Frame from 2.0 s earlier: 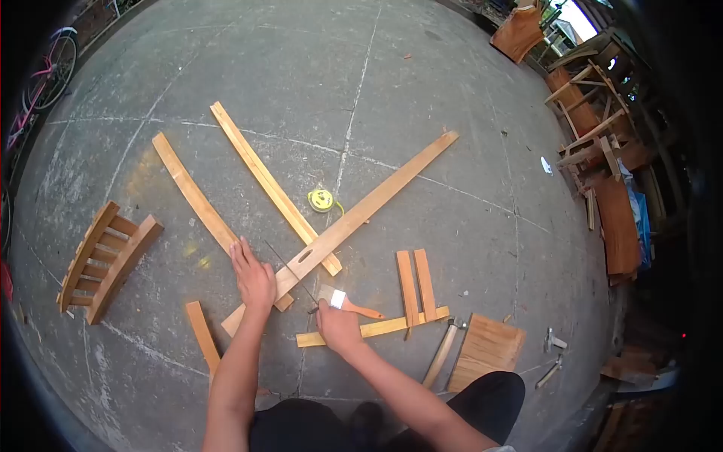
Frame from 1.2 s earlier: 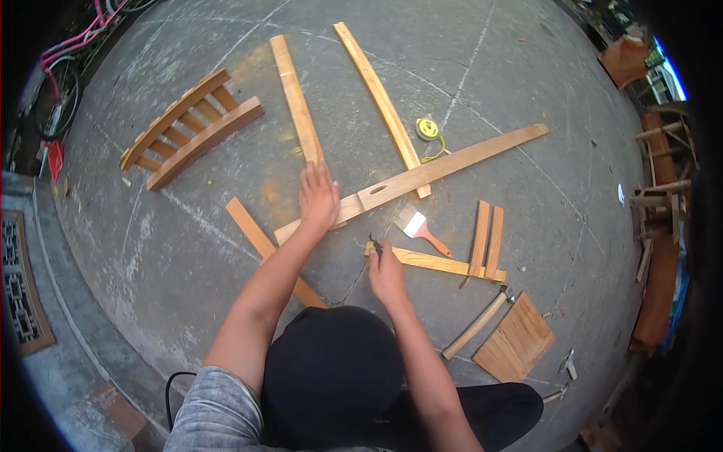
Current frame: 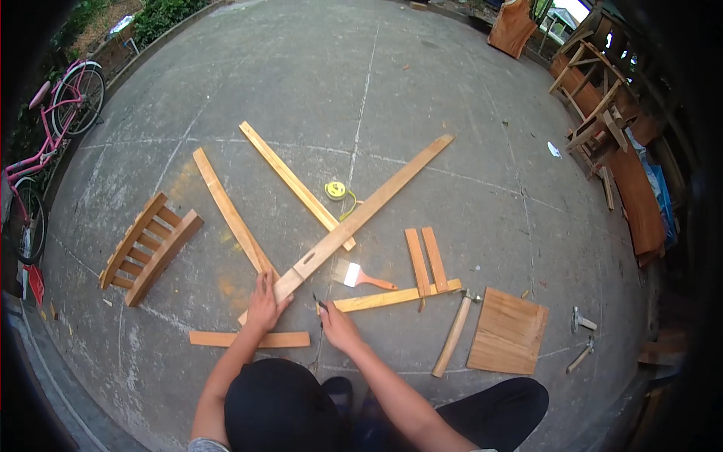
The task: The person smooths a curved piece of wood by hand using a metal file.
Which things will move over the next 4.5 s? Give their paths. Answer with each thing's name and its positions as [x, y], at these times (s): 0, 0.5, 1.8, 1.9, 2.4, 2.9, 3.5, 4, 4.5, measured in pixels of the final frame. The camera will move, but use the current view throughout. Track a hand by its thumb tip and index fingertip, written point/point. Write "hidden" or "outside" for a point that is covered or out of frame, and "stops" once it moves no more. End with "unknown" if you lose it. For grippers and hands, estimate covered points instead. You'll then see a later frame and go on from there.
long wooden plank with oval slot: [348, 227] [351, 234] [352, 238] stops
right hand: [321, 309]/[325, 304] [318, 316]/[322, 310] [325, 320]/[330, 319] [325, 321]/[329, 319] [327, 323]/[331, 322] [331, 324]/[335, 322] [327, 321]/[332, 324] [333, 326]/[337, 325] [334, 336]/[327, 312]

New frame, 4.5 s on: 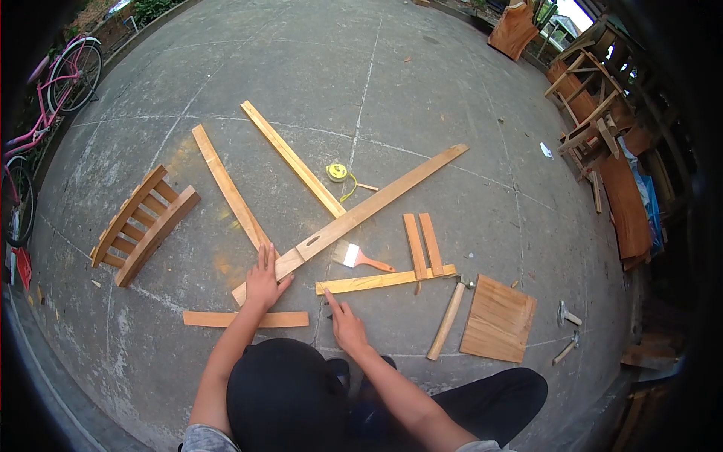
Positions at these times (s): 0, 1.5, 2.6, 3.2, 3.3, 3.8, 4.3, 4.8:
long wooden plank with oval slot: [349, 220] [349, 221] [338, 213] [320, 191] [319, 191] [313, 192] stops
thin metal saw-like file with black handle: [316, 276] [313, 270] [308, 262] [298, 240] [299, 240] [285, 227] [295, 231] [276, 218]
left hand: [291, 278]/[269, 245] [288, 275]/[271, 246] [279, 260]/[257, 234] [255, 215]/[236, 207] stops
right hand: [334, 315]/[328, 291] [334, 308]/[328, 287] [328, 294]/[329, 274] [327, 279]/[316, 255] [328, 278]/[316, 252] [318, 268]/[301, 238] [333, 270]/[313, 239] [305, 253]/[291, 229]

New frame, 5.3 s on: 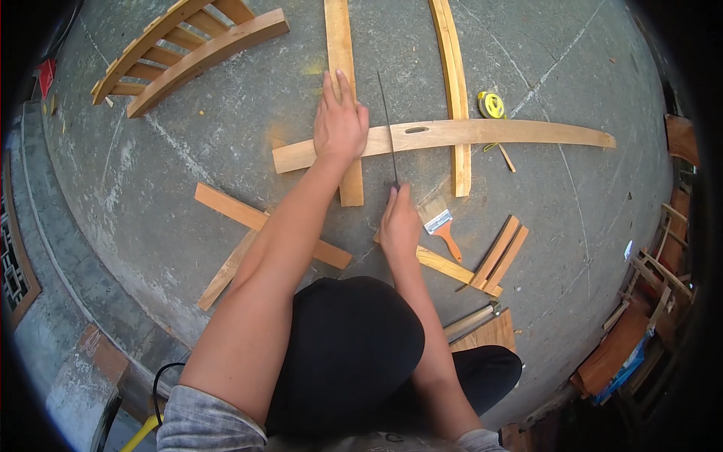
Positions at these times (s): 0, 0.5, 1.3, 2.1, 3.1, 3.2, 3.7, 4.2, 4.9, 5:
thin metal saw-like file with black handle: [391, 137] [392, 142] [390, 135] [392, 151] [388, 125] [388, 128] [393, 150] [393, 148] [400, 169] [397, 162]
right hand: [392, 192]/[399, 186] [395, 199]/[399, 192] [391, 190]/[397, 182] [394, 206]/[399, 200] [391, 179]/[397, 173] [393, 184]/[399, 178] [395, 206]/[400, 202] [394, 201]/[399, 200] [406, 244]/[417, 199] [407, 241]/[417, 193]

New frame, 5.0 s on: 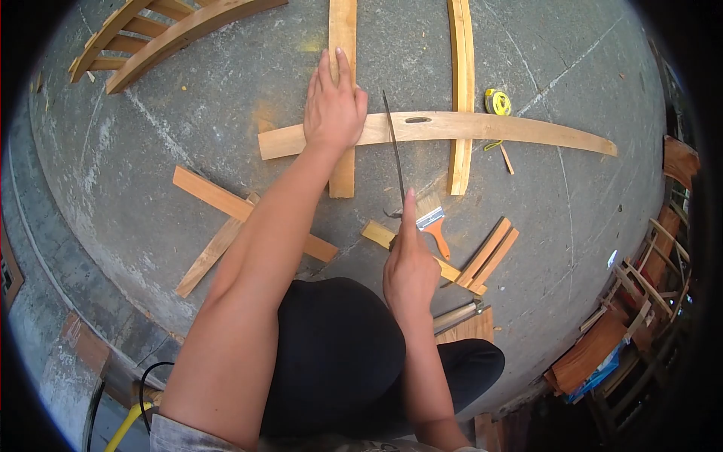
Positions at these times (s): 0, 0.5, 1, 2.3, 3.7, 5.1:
long wooden plank with oval slot: [461, 126] [487, 128] [490, 127] [465, 125] [455, 126] [455, 126]
thin metal saw-like file with black handle: [396, 157] [407, 184] [405, 179] [391, 158] [390, 149] [391, 147]
right hand: [400, 243]/[415, 194] [398, 262]/[420, 208] [396, 247]/[417, 198] [386, 229]/[393, 229] [383, 211]/[389, 210] [383, 213]/[392, 207]

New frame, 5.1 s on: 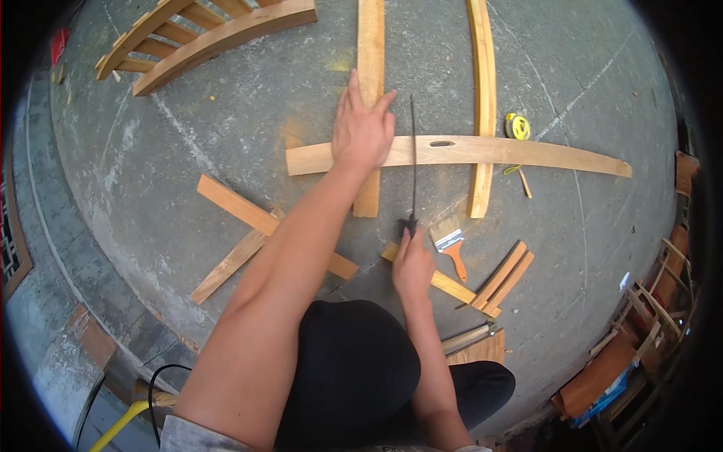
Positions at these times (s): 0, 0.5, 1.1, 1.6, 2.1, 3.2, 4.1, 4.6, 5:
thin metal saw-like file with black handle: [415, 169] [415, 167] [413, 137] [414, 148] [414, 178] [416, 174] [414, 120] [416, 158] [416, 158]
right hand: [405, 233]/[413, 228] [407, 230]/[414, 225] [408, 201]/[415, 196] [407, 212]/[414, 209] [407, 239]/[412, 235] [408, 234]/[408, 236] [406, 184]/[410, 184] [407, 223]/[410, 217] [408, 220]/[413, 215]

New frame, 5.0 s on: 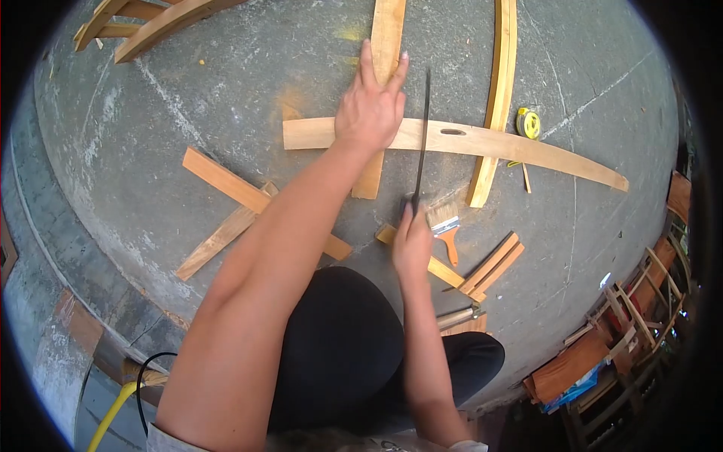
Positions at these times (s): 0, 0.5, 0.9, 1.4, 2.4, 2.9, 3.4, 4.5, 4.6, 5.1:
long wooden plank with oval slot: [483, 142] [484, 143] [484, 142] [483, 143] [496, 149] [511, 184] [516, 203] [512, 199] [516, 202] [497, 182]
thin metal saw-like file with black handle: [424, 141] [420, 170] [421, 162] [425, 128] [460, 224] [467, 254] [470, 299] [527, 349] [534, 318] [476, 248]
left hand: [398, 91]/[404, 57] [400, 90]/[404, 58] [399, 91]/[404, 58] [400, 92]/[403, 59] [399, 91]/[405, 57] [392, 146]/[398, 84] [373, 201]/[389, 151] [353, 188]/[339, 144] [358, 195]/[339, 149] [358, 186]/[335, 160]
right hand: [410, 206]/[413, 200] [404, 231]/[404, 226] [406, 225]/[409, 218] [409, 191]/[411, 190] [491, 284]/[485, 291] [482, 290]/[473, 289] [486, 327]/[474, 326] [527, 383]/[539, 376] [525, 359]/[536, 346] [470, 308]/[470, 295]

